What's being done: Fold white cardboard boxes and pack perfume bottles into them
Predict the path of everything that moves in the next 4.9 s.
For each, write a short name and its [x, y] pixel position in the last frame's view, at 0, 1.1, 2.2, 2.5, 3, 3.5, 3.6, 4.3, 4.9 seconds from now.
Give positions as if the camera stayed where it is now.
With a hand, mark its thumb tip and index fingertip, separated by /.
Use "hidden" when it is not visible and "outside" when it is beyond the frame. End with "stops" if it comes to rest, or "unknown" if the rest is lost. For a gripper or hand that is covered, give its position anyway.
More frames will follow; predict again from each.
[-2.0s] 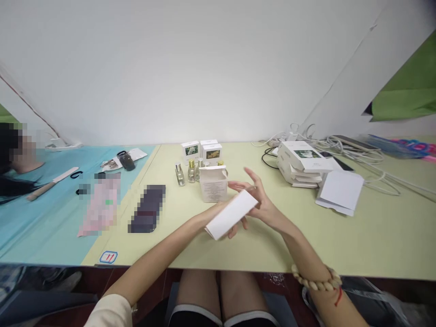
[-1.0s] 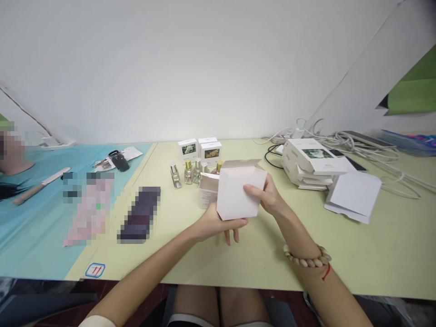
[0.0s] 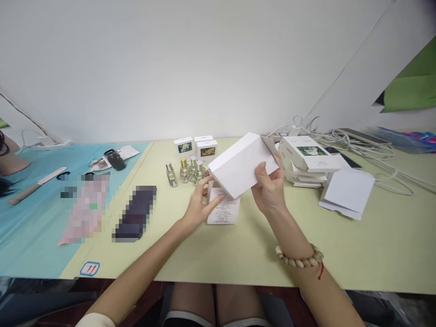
white perfume box with light green flower picture: [223, 205] [224, 194] [186, 189] [176, 188] [206, 216] [209, 220] [210, 222] [164, 206] [168, 199]
white cardboard liner: [244, 165] [225, 178] hidden hidden hidden hidden hidden hidden hidden
right hand: [259, 162]/[264, 145] [237, 180]/[228, 177] [211, 175]/[210, 155] [215, 170]/[212, 162] [220, 169]/[216, 156] [180, 162]/[176, 160] [178, 162]/[177, 164] [181, 171]/[178, 173] [198, 174]/[204, 168]

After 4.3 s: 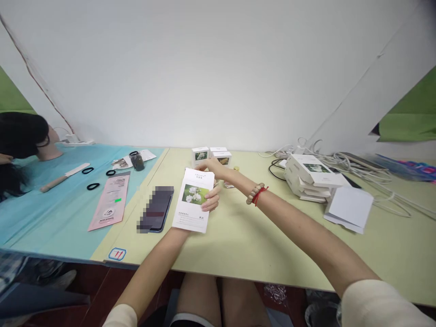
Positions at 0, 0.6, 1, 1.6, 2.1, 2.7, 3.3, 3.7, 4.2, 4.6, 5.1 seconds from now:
white perfume box with light green flower picture: [193, 201] [197, 195] [199, 191] [224, 194] [232, 198] stops
round clear perfume bottle with silver cap: [214, 181] [214, 181] [216, 179] [253, 196] [234, 185] [232, 187] [231, 188] [231, 189] hidden hidden hidden
right hand: [201, 175]/[197, 177] [214, 180]/[219, 175] [212, 181]/[217, 176] [249, 194]/[249, 180] [241, 188]/[239, 175] [237, 197]/[229, 191] [243, 191]/[240, 179] [247, 189]/[240, 184] [248, 195]/[239, 191] [249, 186]/[249, 177] [243, 189]/[246, 175]

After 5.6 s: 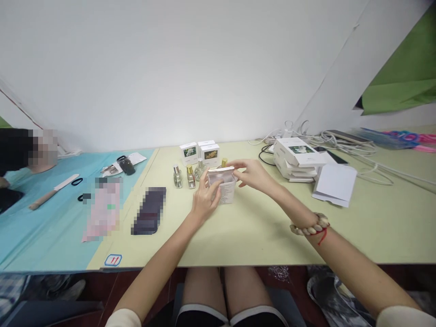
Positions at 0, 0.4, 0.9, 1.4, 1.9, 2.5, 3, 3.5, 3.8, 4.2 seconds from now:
white perfume box with light green flower picture: [223, 186] [223, 187] [223, 187] [224, 187] [224, 189] [219, 192] [191, 145] [192, 155] stops
left hand: [219, 189]/[223, 181] [219, 188]/[217, 174] [218, 187]/[220, 180] [217, 188]/[220, 181] [216, 186]/[219, 181] [222, 190]/[219, 178] [193, 140]/[188, 135] [194, 157]/[191, 152] [196, 146]/[198, 142] [223, 222]/[231, 222]
right hand: [233, 174]/[225, 166] [236, 175]/[232, 169] [232, 177]/[227, 169] [230, 174]/[225, 171] [231, 187]/[222, 184] [259, 154]/[246, 157] [265, 159]/[253, 162] [258, 160]/[247, 164] [260, 160]/[257, 158] [296, 155]/[319, 145]

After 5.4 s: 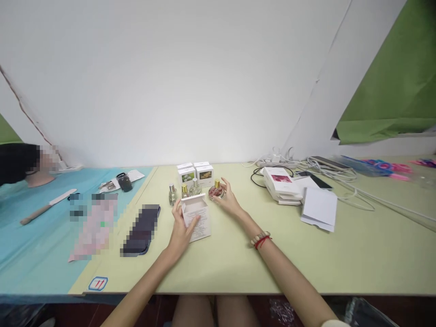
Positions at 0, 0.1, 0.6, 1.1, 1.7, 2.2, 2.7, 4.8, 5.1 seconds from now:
white perfume box with dark green flower picture: [196, 217] [199, 216] [221, 215] [217, 208] hidden hidden [200, 202] stops
white cardboard liner: [319, 208] [319, 208] [321, 208] [347, 189] [205, 196] [214, 207] [221, 216] [219, 212] [226, 196]
round pink perfume bottle with gold cap: [217, 191] [217, 192] [225, 187] stops
left hand: [197, 216]/[181, 199] [199, 216]/[183, 198] [208, 223]/[214, 206] [221, 224]/[226, 206] [210, 205]/[205, 191] [207, 197]/[205, 191] [208, 200]/[214, 198] [199, 190]/[208, 193] [215, 201]/[211, 187]

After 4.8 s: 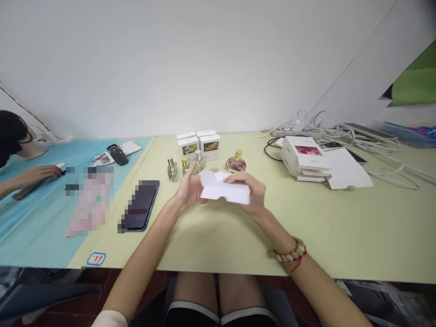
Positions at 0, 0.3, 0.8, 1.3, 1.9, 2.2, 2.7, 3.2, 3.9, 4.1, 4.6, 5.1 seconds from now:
white perfume box with dark green flower picture: [205, 181] [205, 181] [205, 181] [205, 181] [205, 181] [205, 181] [205, 181] [205, 181] [225, 186] [225, 188] [215, 183] [218, 193]
white cardboard liner: [225, 188] [236, 171] [230, 191] [229, 190] [228, 183] [226, 179] [227, 174] [234, 179] [261, 164] [267, 164] [264, 156] [232, 152]
left hand: [204, 165]/[214, 169] [224, 180]/[218, 162] [230, 188]/[223, 172] [240, 207]/[222, 170] [237, 202]/[218, 169] [226, 194]/[215, 166] [226, 192]/[215, 165] [237, 204]/[216, 163] [229, 203]/[223, 175] [230, 207]/[223, 176] [222, 182]/[218, 175] [219, 182]/[206, 161]
right hand: [223, 190]/[229, 181] [238, 169]/[242, 161] [228, 180]/[224, 169] [226, 193]/[220, 169] [236, 184]/[252, 174] [245, 176]/[235, 177] [228, 181]/[228, 167] [225, 190]/[225, 158] [255, 168]/[246, 154] [262, 162]/[257, 150] [274, 153]/[273, 145] [239, 156]/[243, 142]

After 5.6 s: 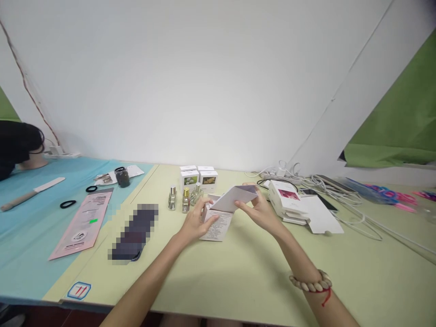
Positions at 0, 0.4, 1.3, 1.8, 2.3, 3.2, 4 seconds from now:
white cardboard liner: [233, 199] [232, 195] [238, 196] [230, 204] [222, 205] [215, 203] hidden
round pink perfume bottle with gold cap: [233, 196] [233, 196] [233, 196] [233, 196] [233, 196] [244, 218] [225, 211]
left hand: [216, 217]/[211, 204] [218, 220]/[211, 201] [219, 222]/[214, 208] [219, 224]/[210, 205] [216, 221]/[217, 212] [208, 212]/[214, 209] [217, 221]/[216, 208]
right hand: [235, 202]/[240, 190] [236, 201]/[245, 182] [248, 201]/[256, 187] [239, 204]/[238, 191] [229, 208]/[226, 209] [241, 215]/[237, 202] [224, 213]/[219, 200]

